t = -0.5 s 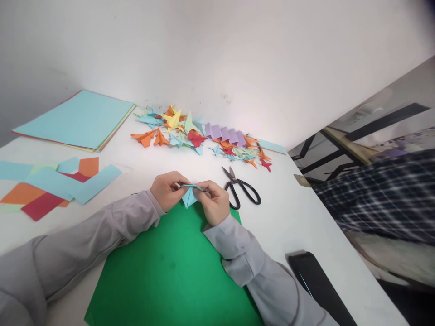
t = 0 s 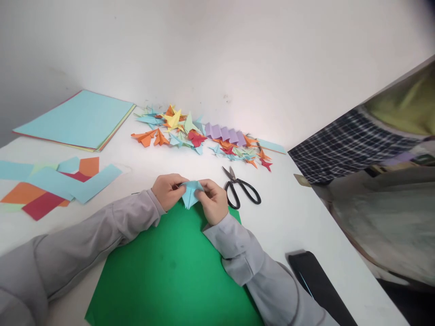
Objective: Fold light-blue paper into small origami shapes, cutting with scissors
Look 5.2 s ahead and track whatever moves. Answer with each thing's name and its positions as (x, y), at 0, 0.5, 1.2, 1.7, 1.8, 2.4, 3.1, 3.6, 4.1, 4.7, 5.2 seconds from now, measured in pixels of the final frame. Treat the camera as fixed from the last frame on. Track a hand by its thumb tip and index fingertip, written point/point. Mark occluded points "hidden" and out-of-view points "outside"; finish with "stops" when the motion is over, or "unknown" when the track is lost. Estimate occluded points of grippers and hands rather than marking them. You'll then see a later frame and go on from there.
light-blue folded origami paper: (191, 193) (193, 191) (195, 192) (194, 194) (195, 193) (192, 193) (195, 194) (194, 194) (189, 198) (188, 206) (187, 208)
left hand: (185, 186)/(193, 188) (189, 177)/(193, 185) (193, 181)/(192, 187) (194, 185)/(191, 191) (195, 186)/(193, 189) (194, 189)/(189, 188) (190, 188)/(192, 189) (191, 187)/(191, 187) (197, 196)/(199, 190) (197, 196)/(200, 197) (199, 200)/(203, 202)
right hand: (196, 191)/(193, 187) (194, 187)/(196, 187) (193, 186)/(197, 188) (193, 188)/(196, 188) (194, 186)/(197, 188) (192, 190)/(192, 186) (190, 190)/(192, 185) (190, 190)/(193, 184) (189, 196)/(188, 189) (187, 196)/(187, 195) (185, 197)/(186, 196)

